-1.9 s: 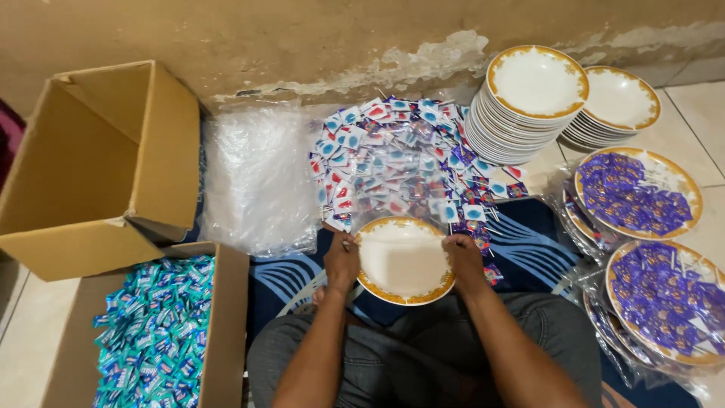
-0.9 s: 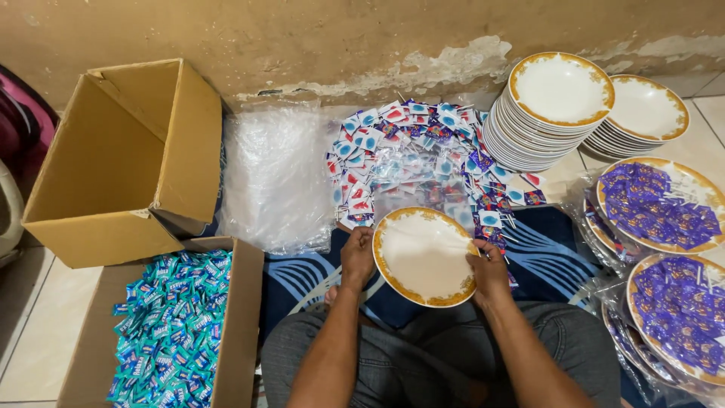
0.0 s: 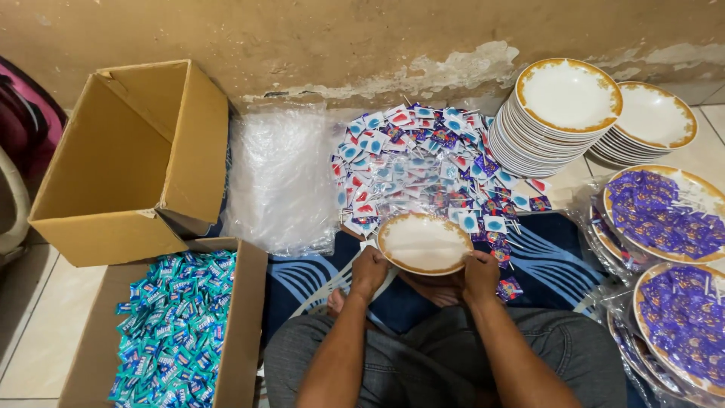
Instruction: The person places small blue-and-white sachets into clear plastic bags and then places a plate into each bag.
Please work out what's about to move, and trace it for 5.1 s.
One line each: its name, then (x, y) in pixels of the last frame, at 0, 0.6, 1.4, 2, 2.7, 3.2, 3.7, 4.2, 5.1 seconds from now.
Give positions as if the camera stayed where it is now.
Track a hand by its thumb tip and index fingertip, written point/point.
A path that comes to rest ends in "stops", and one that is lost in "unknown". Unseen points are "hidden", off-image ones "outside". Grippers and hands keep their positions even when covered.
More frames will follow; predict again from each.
white plate with gold rim: (425, 244) (420, 218) (411, 228) (411, 237) (414, 231) stops
clear plastic bag: (421, 210) (420, 211) (421, 230) (414, 249) (418, 242) (420, 241) (417, 243) (414, 242) (414, 237)
left hand: (387, 261)/(381, 262) (368, 223)/(369, 220) (370, 225)/(374, 222) (380, 261)/(381, 261) (386, 262)/(386, 259) (385, 264)/(389, 261) (392, 262)/(391, 263) stops
right hand: (461, 257)/(466, 252) (474, 204)/(472, 200) (485, 215)/(485, 214) (467, 253)/(464, 250) (463, 263)/(462, 263) (474, 253)/(474, 251) (438, 266)/(440, 262) (433, 242)/(446, 257) (431, 241)/(434, 241)

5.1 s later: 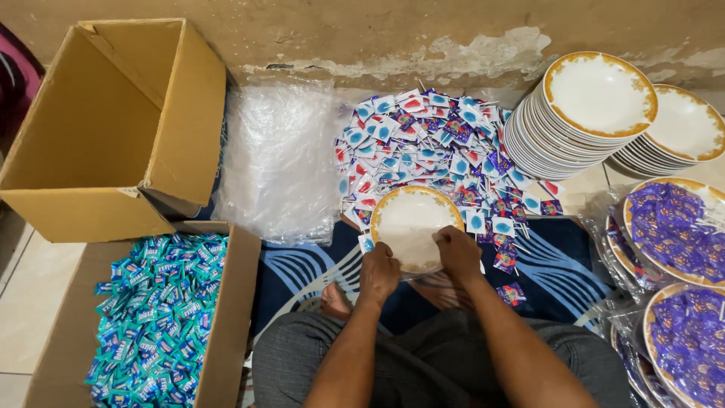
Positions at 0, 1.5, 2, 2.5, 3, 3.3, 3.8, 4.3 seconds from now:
bunch of purple lollipop sachets: hidden hidden hidden (475, 273) (417, 253) (409, 249) (411, 250) (418, 254)
left hand: (392, 259)/(389, 257) (399, 245)/(390, 250) (404, 237)/(391, 238) (443, 287)/(440, 275) (422, 264)/(421, 259) (414, 261)/(414, 255) (411, 258)/(412, 251) (422, 263)/(420, 258)
right hand: (435, 238)/(437, 239) (426, 277)/(418, 256) (501, 294)/(516, 280) (481, 271)/(476, 259) (469, 262)/(471, 247) (474, 277)/(468, 260) (494, 251)/(495, 238) (443, 249)/(443, 235)

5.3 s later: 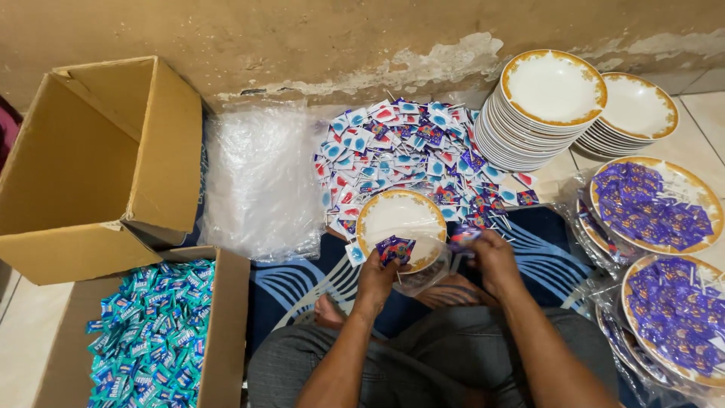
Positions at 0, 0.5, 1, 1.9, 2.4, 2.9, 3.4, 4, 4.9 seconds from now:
left hand: (400, 259)/(398, 249) (398, 259)/(390, 248) (398, 258)/(391, 248) (405, 261)/(393, 248) (404, 262)/(392, 246) (399, 257)/(384, 242) (401, 258)/(388, 246) (394, 248)/(384, 247) (407, 258)/(395, 256)
right hand: (463, 245)/(465, 241) (412, 257)/(414, 253) (473, 254)/(474, 249) (418, 248)/(420, 244) (480, 254)/(480, 246) (502, 243)/(505, 240) (403, 255)/(409, 255) (385, 267)/(391, 265) (407, 277)/(407, 282)

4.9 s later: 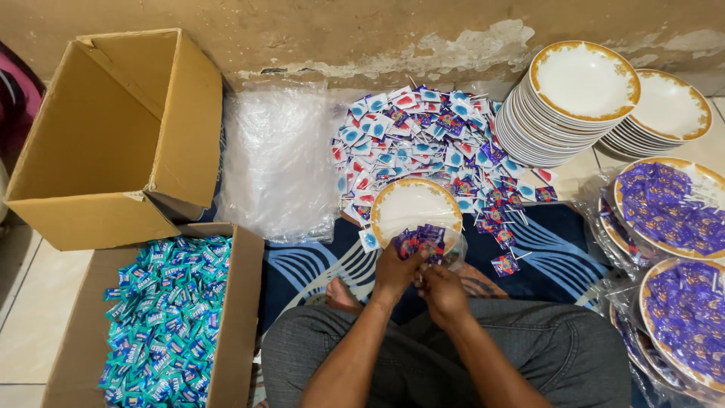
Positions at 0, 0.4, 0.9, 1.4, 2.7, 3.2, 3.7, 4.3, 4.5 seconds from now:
bunch of purple lollipop sachets: (420, 244) (437, 268) (415, 236) stops
bunch of purple lollipop sachets: hidden hidden hidden (369, 237) (369, 224) (390, 218) (415, 238) (415, 241) (409, 237)
left hand: (425, 247)/(413, 244) (411, 247)/(403, 238) (371, 227)/(366, 225) (343, 236)/(351, 240) (375, 238)/(362, 228) (384, 229)/(382, 230) (421, 251)/(410, 245) (424, 251)/(417, 245) (413, 246)/(407, 240)
right hand: (422, 266)/(422, 271) (442, 284)/(436, 285) (416, 242)/(417, 240) (513, 237)/(512, 237) (522, 259)/(522, 258) (524, 271)/(534, 271) (432, 265)/(433, 261) (424, 267)/(421, 266) (422, 261)/(417, 260)

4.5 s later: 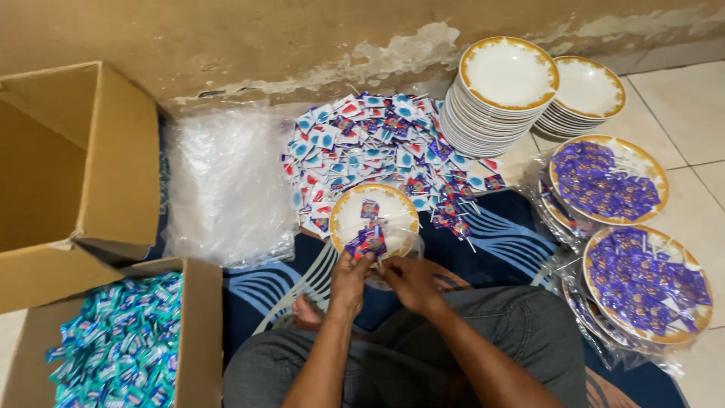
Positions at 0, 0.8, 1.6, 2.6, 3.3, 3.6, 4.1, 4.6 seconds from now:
right hand: (382, 264)/(378, 265) (466, 243)/(468, 244) (381, 260)/(379, 257) (455, 230)/(455, 229) (408, 231)/(405, 227) (457, 222)/(454, 205) (470, 230)/(471, 227) (372, 254)/(379, 246)

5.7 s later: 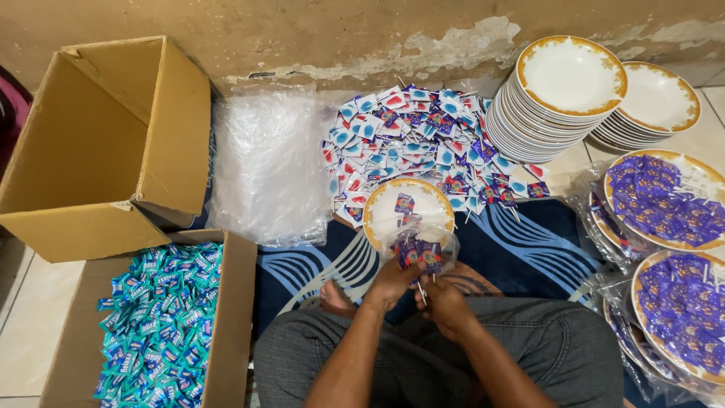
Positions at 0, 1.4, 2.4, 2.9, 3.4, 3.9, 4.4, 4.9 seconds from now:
bunch of purple lollipop sachets: (419, 254) (409, 212) (415, 202) stops
small bunch of purple lollipop sachets: hidden hidden hidden (402, 205) (392, 214) (393, 214) (397, 212) (388, 209)
left hand: (425, 261)/(426, 260) (400, 242)/(395, 244) (380, 207)/(377, 211) (406, 219)/(411, 215) (388, 219)/(385, 215) (396, 224)/(388, 213) (398, 223)/(393, 214) (390, 217)/(382, 210)
right hand: (424, 276)/(418, 287) (409, 260)/(405, 253) (517, 220)/(517, 223) (449, 228)/(448, 226) (497, 207)/(506, 208) (511, 230)/(512, 231) (419, 244)/(420, 239) (428, 222)/(427, 220)

